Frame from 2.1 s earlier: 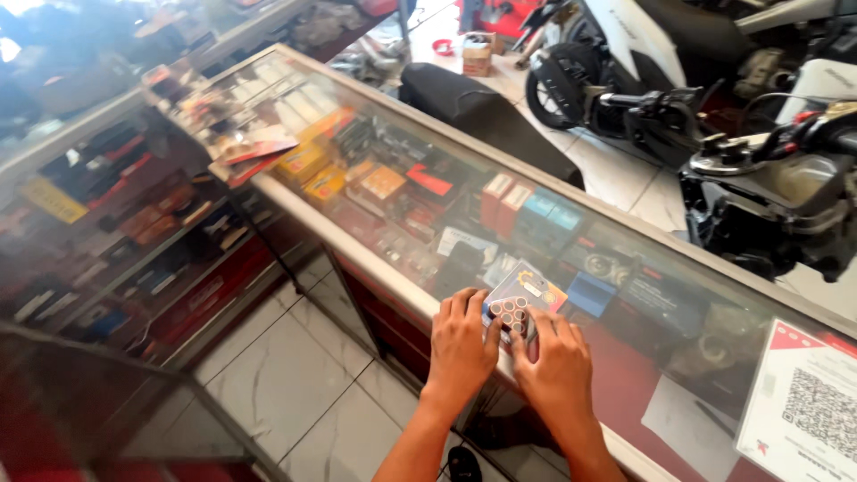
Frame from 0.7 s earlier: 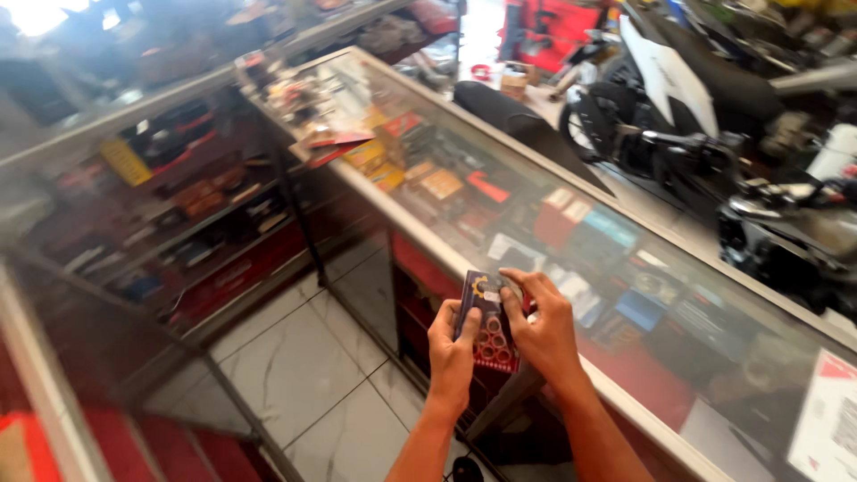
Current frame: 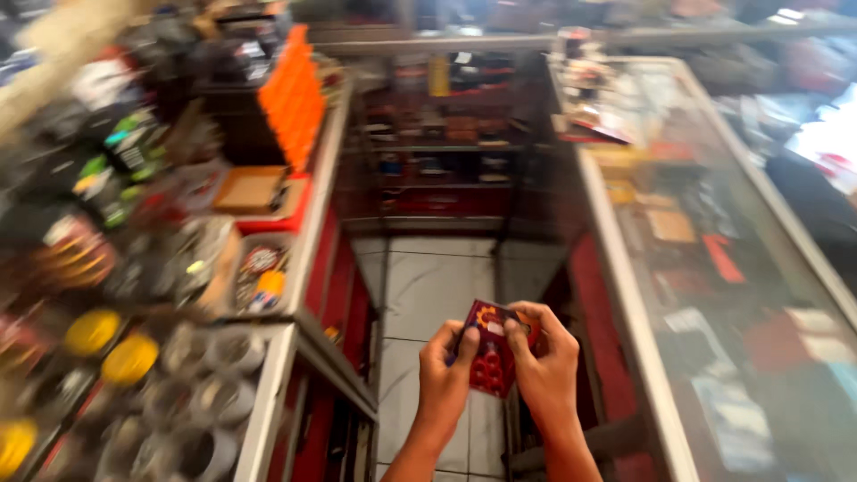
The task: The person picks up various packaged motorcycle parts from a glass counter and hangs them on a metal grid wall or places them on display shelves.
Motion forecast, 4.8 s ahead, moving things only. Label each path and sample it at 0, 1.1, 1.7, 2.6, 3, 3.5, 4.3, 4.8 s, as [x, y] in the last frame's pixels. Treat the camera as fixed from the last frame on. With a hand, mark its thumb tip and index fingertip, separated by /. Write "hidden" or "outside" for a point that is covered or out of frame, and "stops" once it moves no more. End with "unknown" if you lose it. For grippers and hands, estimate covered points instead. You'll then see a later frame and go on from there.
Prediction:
blister pack of red roller weights: [490, 348] outside hidden hidden hidden hidden hidden hidden
left hand: [474, 327]/[481, 341] outside unknown
right hand: [509, 320]/[509, 311] outside unknown

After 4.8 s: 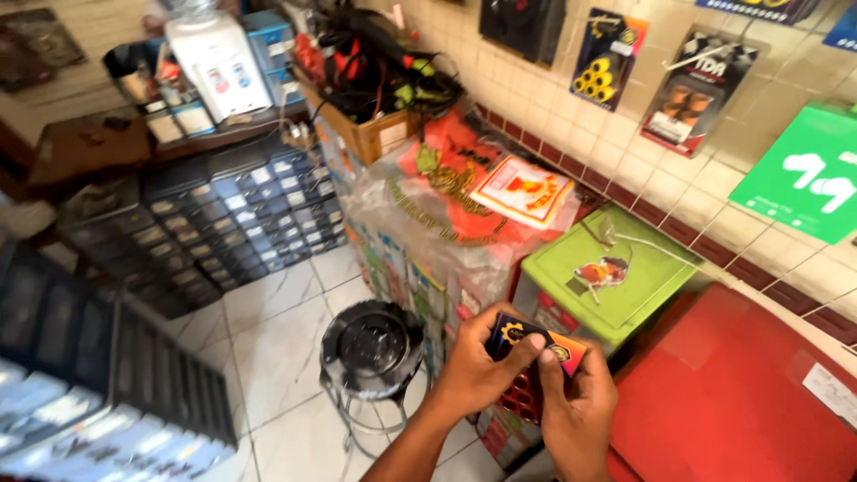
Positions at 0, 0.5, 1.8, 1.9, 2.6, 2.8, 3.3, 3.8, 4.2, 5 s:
blister pack of red roller weights: [530, 366] [459, 287] outside outside outside outside outside outside outside outside
left hand: [540, 340]/[528, 338] [460, 252]/[456, 256] outside outside outside outside outside outside outside outside
right hand: [549, 354]/[551, 343] [473, 276]/[480, 268] outside outside outside outside outside outside outside outside

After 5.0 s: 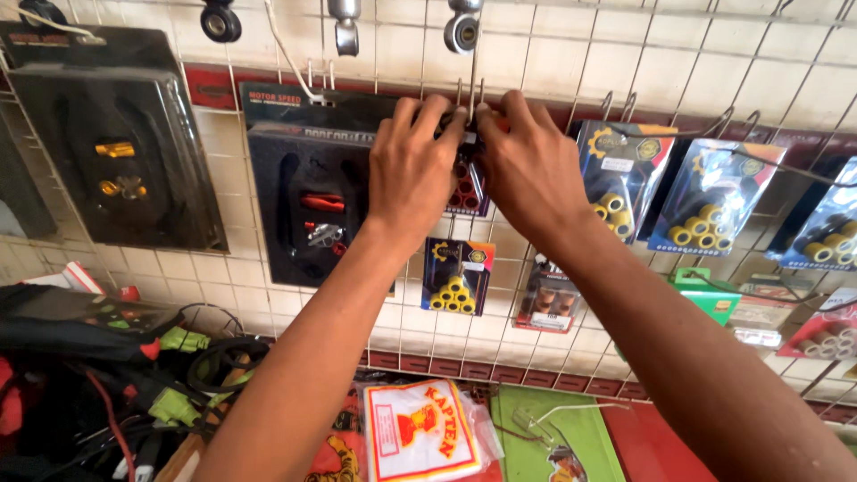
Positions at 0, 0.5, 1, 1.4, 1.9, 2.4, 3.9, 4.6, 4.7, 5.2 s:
left hand: [443, 153]/[460, 114] [451, 142]/[459, 110] [446, 151]/[456, 105] [478, 244]/[484, 190] outside outside unknown
right hand: [484, 158]/[483, 117] [499, 168]/[488, 136] [512, 186]/[499, 135] [555, 299]/[561, 240] outside outside unknown

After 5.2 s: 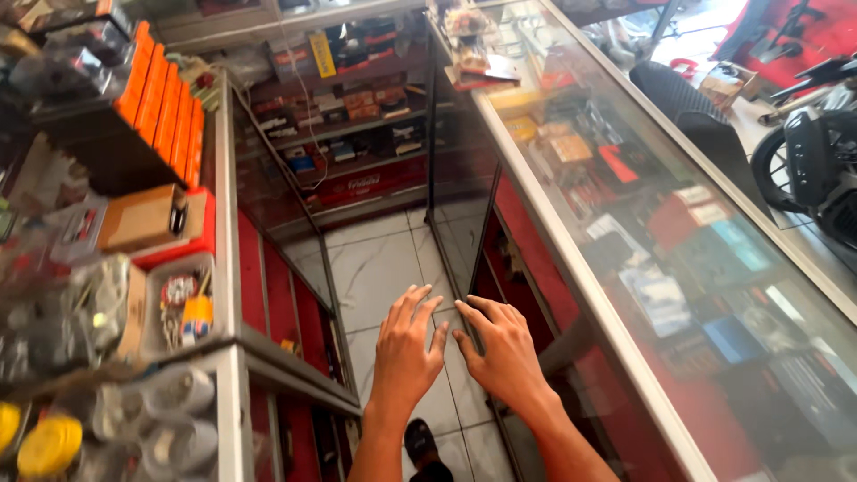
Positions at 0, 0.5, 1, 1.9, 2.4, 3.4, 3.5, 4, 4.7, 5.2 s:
gray blister pack with red metal cover: hidden [430, 1] [430, 1] [430, 1] [430, 1] [511, 46] [514, 49] [518, 61] [506, 105] [488, 186]
left hand: [444, 325]/[437, 297] [387, 255]/[383, 232] [384, 173]/[381, 156] [399, 102]/[398, 88] [424, 88]/[427, 74] [521, 57]/[521, 53] [522, 57]/[522, 56] [529, 74]/[526, 81] [518, 155]/[529, 163] [501, 264]/[510, 274]
right hand: [458, 334]/[460, 303] [403, 256]/[405, 230] [396, 167]/[398, 148] [405, 103]/[409, 86] [437, 86]/[444, 72] [496, 78]/[517, 55] [491, 83]/[514, 59] [502, 102]/[522, 77] [502, 174]/[541, 189] [482, 277]/[511, 321]

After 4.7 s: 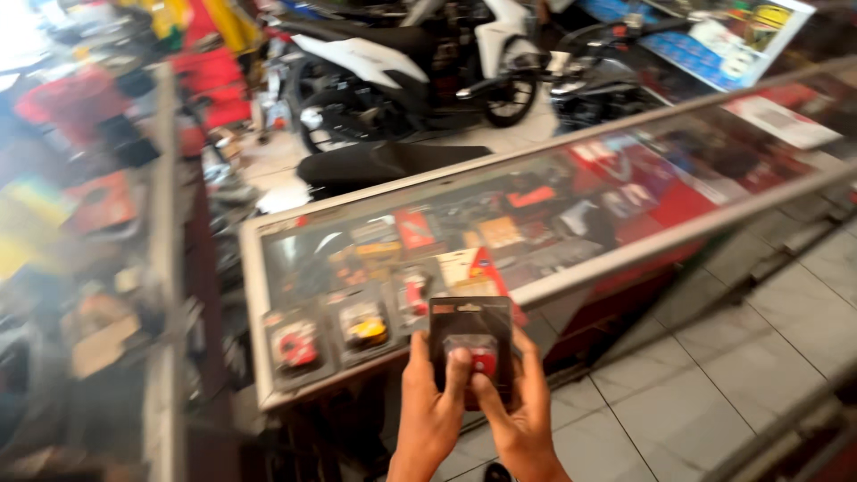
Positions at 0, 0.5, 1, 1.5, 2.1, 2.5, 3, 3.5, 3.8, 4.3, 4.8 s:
gray blister pack with red metal cover: [470, 351] [731, 365] outside outside outside outside outside outside outside outside outside
left hand: [464, 348]/[452, 338] [664, 369]/[644, 361] [848, 459]/[810, 442] outside outside outside outside outside outside outside outside
right hand: [479, 376]/[500, 322] [670, 394]/[697, 360] outside outside outside outside outside outside outside outside outside

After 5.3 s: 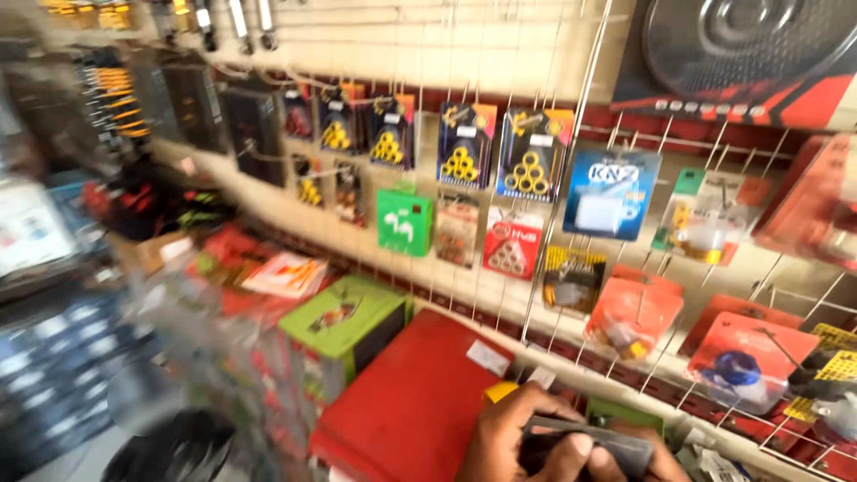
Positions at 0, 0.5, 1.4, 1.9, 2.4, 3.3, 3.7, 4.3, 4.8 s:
gray blister pack with red metal cover: [587, 453] [576, 262] outside outside outside outside outside outside outside
left hand: [582, 443]/[567, 423] [522, 206]/[534, 202] outside outside outside outside [525, 41]/outside [487, 157]/[505, 92] [476, 303]/[488, 242]
right hand: [600, 449]/[605, 438] [607, 244]/[613, 234] outside outside [570, 52]/outside [591, 17]/outside [572, 39]/outside [530, 154]/[528, 81] [522, 302]/[506, 234]

